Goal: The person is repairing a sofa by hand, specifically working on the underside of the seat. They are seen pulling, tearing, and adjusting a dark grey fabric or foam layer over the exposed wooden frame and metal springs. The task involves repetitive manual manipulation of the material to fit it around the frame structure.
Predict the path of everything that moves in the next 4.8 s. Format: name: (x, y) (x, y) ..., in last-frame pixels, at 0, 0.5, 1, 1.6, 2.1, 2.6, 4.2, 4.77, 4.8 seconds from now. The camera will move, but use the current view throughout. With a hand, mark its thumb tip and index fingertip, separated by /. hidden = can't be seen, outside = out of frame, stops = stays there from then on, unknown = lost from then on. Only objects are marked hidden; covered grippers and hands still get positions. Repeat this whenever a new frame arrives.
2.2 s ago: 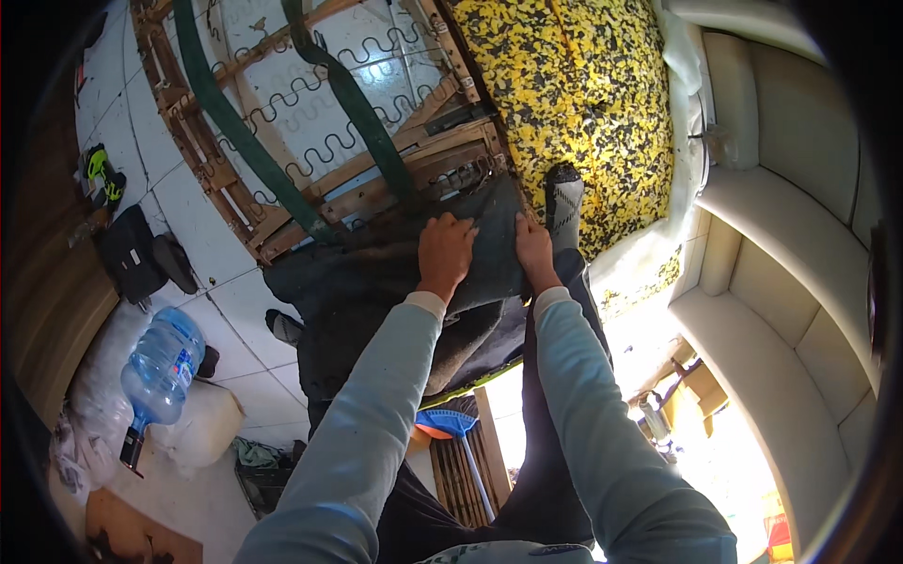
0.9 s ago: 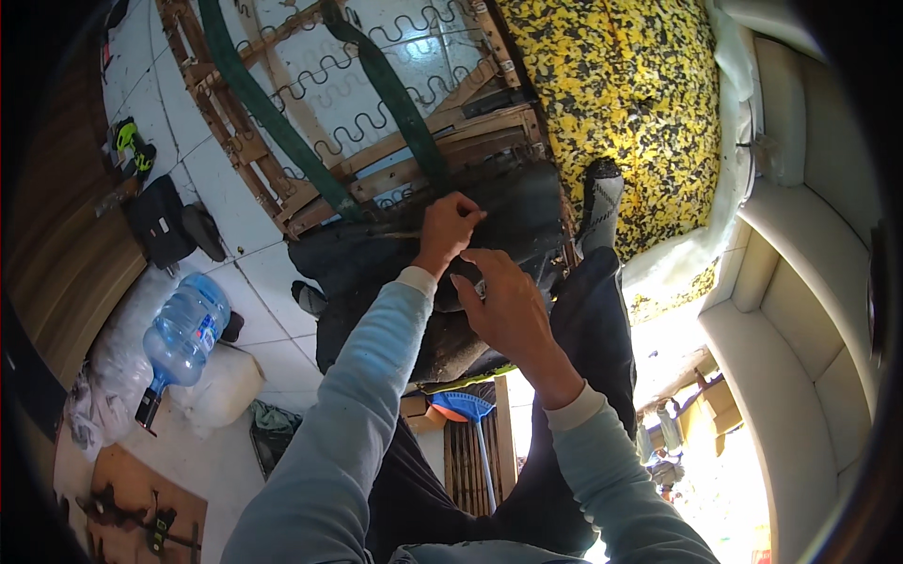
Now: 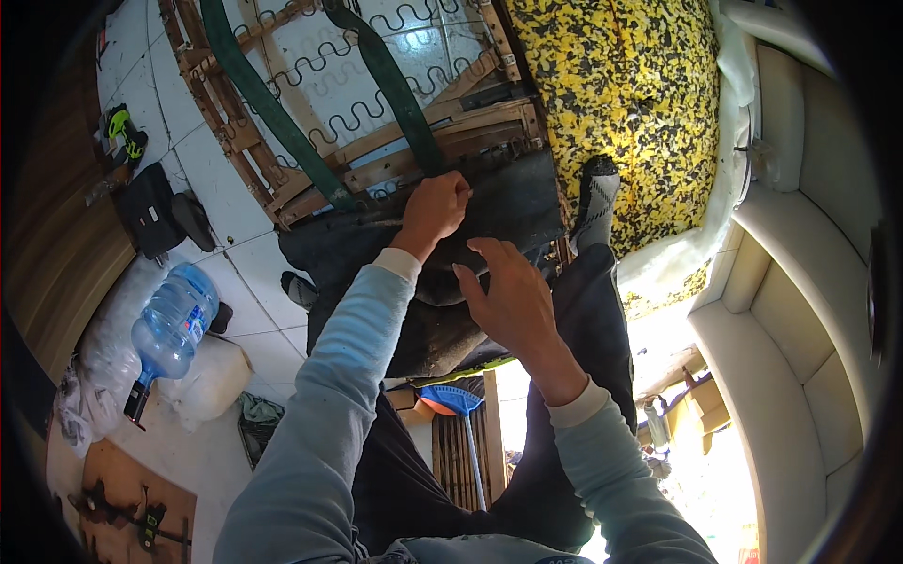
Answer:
dark grey fabric sheet: (423, 254) (418, 264) (418, 255) (404, 270) (375, 286) (372, 294) (370, 282) (411, 285) (412, 291)
left hand: (469, 195)/(463, 193) (406, 240)/(393, 218) (289, 221)/(282, 231) (283, 229)/(290, 234) (293, 233)/(291, 234) (332, 254)/(327, 241) (232, 156)/(262, 153) (295, 222)/(295, 225) (313, 233)/(309, 236)
right hand: (461, 271)/(475, 246) (460, 274)/(470, 248) (439, 282)/(448, 258) (399, 300)/(405, 276) (290, 237)/(295, 221) (302, 225)/(314, 210) (289, 236)/(299, 236) (347, 310)/(356, 307) (351, 317)/(359, 313)

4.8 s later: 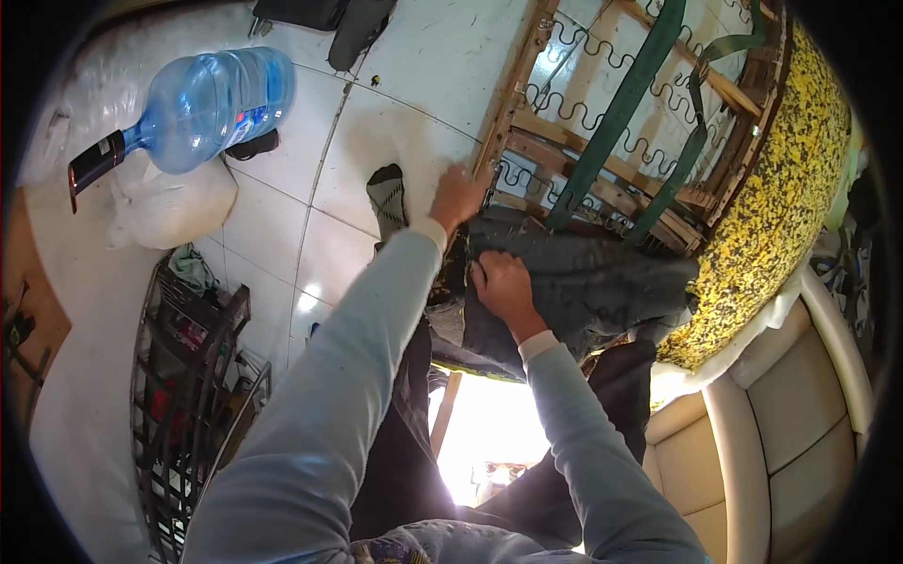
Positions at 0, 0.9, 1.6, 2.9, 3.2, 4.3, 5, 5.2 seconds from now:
dark grey fabric sheet: (562, 293) (576, 320) (574, 302) (555, 303) (549, 298) (527, 304) (476, 312) (476, 312)
left hand: (486, 164)/(455, 157) (601, 277)/(603, 255) (616, 294)/(616, 275) (586, 318)/(604, 294) (587, 317)/(603, 286) (513, 302)/(483, 257) (374, 357)/(345, 306) (354, 331)/(336, 285)
right hand: (468, 270)/(479, 272) (600, 296)/(602, 284) (645, 259)/(644, 265) (631, 300)/(637, 302) (615, 295)/(629, 283) (533, 302)/(572, 279) (604, 325)/(622, 308) (617, 381)/(645, 367)

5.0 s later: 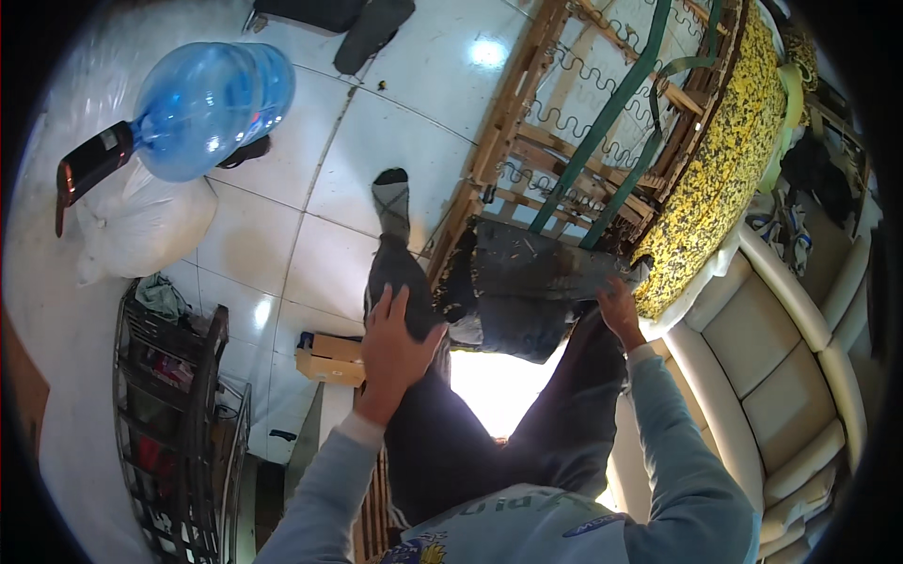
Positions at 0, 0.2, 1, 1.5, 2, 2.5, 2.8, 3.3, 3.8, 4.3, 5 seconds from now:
dark grey fabric sheet: (529, 285) (529, 285) (531, 278) (532, 285) (537, 282) (530, 266) (520, 265) (518, 271) (561, 280) (541, 285) (541, 291)
left hand: (449, 334)/(412, 292) (433, 312)/(401, 274) (392, 311)/(375, 280) (525, 105)/(531, 79) (426, 121)/(422, 108) (223, 165)/(240, 153) (426, 280)/(400, 268) (399, 256)/(388, 239) (611, 258)/(608, 236) (591, 279)/(602, 256) (598, 270)/(595, 256)
right hand: (600, 292)/(611, 277) (622, 329)/(639, 318) (521, 293)/(542, 286) (525, 278)/(542, 280) (536, 240)/(543, 249) (516, 237)/(537, 229) (509, 237)/(528, 235) (503, 237)/(525, 237) (582, 306)/(578, 296) (606, 247)/(605, 252) (608, 255)/(595, 256)

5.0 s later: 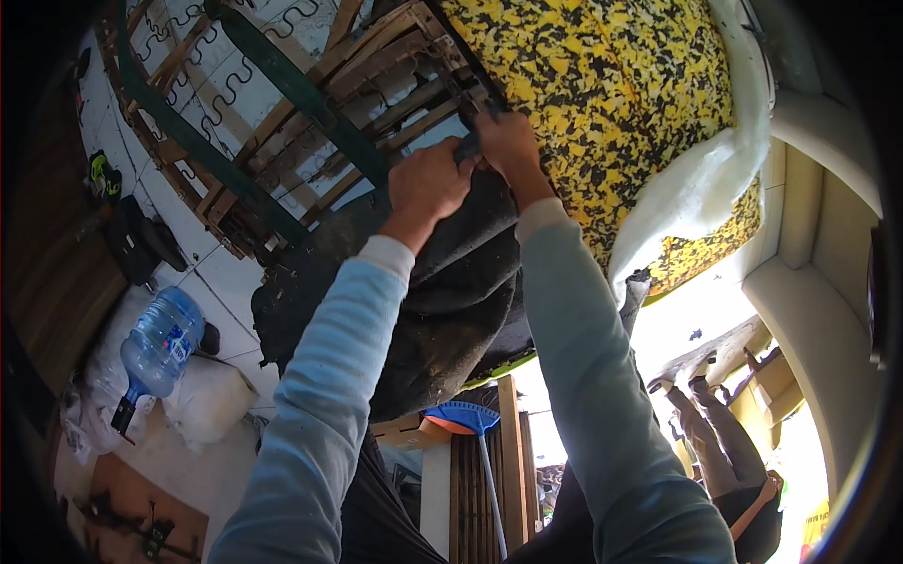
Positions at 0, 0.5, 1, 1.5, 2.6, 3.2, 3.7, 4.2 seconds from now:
dark grey fabric sheet: (402, 289) (393, 294) (393, 292) (409, 304) (395, 325) (404, 333) stops
left hand: (473, 167)/(455, 152) (480, 200)/(472, 168) (491, 226)/(495, 197) (409, 255)/(387, 216) (297, 266)/(295, 287) (297, 316)/(311, 324) (332, 339)/(321, 343) (377, 319)/(358, 281)
right hand: (481, 122)/(482, 142) (490, 139)/(497, 170) (509, 154)/(501, 160) (533, 238)/(547, 242) (392, 312)/(385, 281) (396, 319)/(382, 291) (426, 372)/(418, 330) (503, 203)/(534, 195)

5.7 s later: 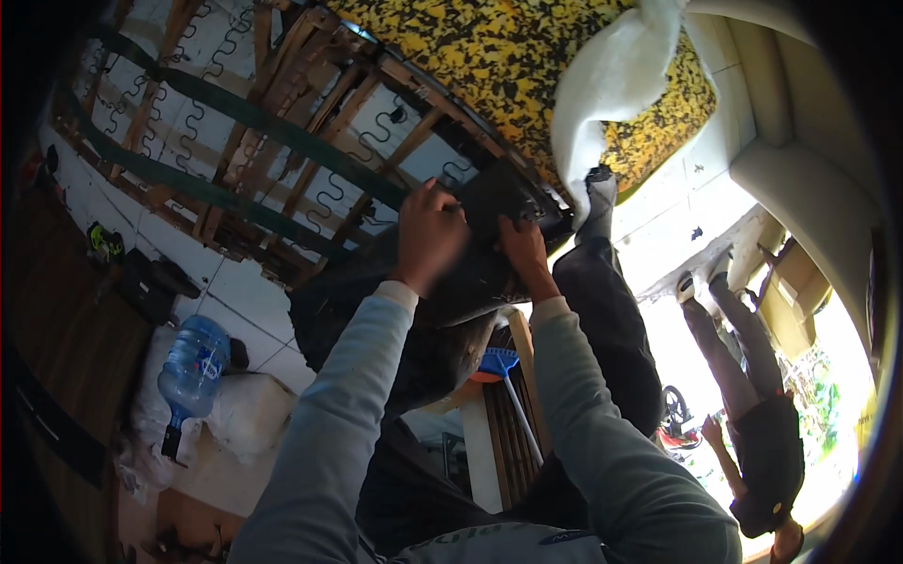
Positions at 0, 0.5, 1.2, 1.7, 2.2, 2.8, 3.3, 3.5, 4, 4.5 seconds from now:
dark grey fabric sheet: (416, 282) (405, 289) (412, 293) (412, 296) (410, 305) (400, 314) (417, 333) (413, 335) (406, 324) (409, 328)
left hand: (464, 216)/(455, 201) (480, 207)/(469, 203) (494, 260)/(486, 253) (517, 232)/(500, 228) (518, 245)/(514, 239) (516, 256)/(516, 252) (508, 354)/(511, 347) (504, 357)/(506, 349) (478, 365)/(493, 336) (502, 334)/(477, 321)
right hand: (506, 214)/(514, 228) (491, 167)/(501, 164) (526, 210)/(536, 222) (525, 187)/(531, 185) (537, 210)/(545, 205) (535, 217)/(537, 216) (543, 334)/(542, 346) (525, 336)/(533, 338) (510, 321)/(532, 299) (521, 272)/(532, 273)

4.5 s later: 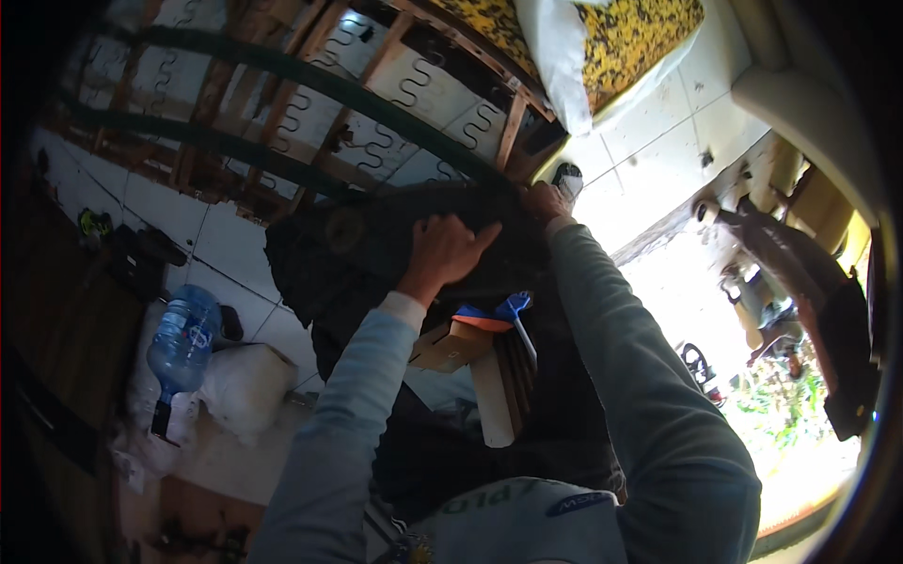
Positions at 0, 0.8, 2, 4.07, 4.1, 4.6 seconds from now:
dark grey fabric sheet: (395, 257) (398, 261) (389, 246) (383, 297) (388, 296) (399, 308)
left hand: (501, 244)/(472, 238) (504, 208)/(483, 198) (463, 260)/(428, 208) (451, 258)/(425, 218) (453, 261)/(425, 221) (458, 270)/(426, 234)
right hand: (517, 187)/(529, 191) (501, 204)/(506, 208) (519, 181)/(532, 195) (489, 261)/(509, 242) (488, 249)/(510, 231) (471, 240)/(488, 240)

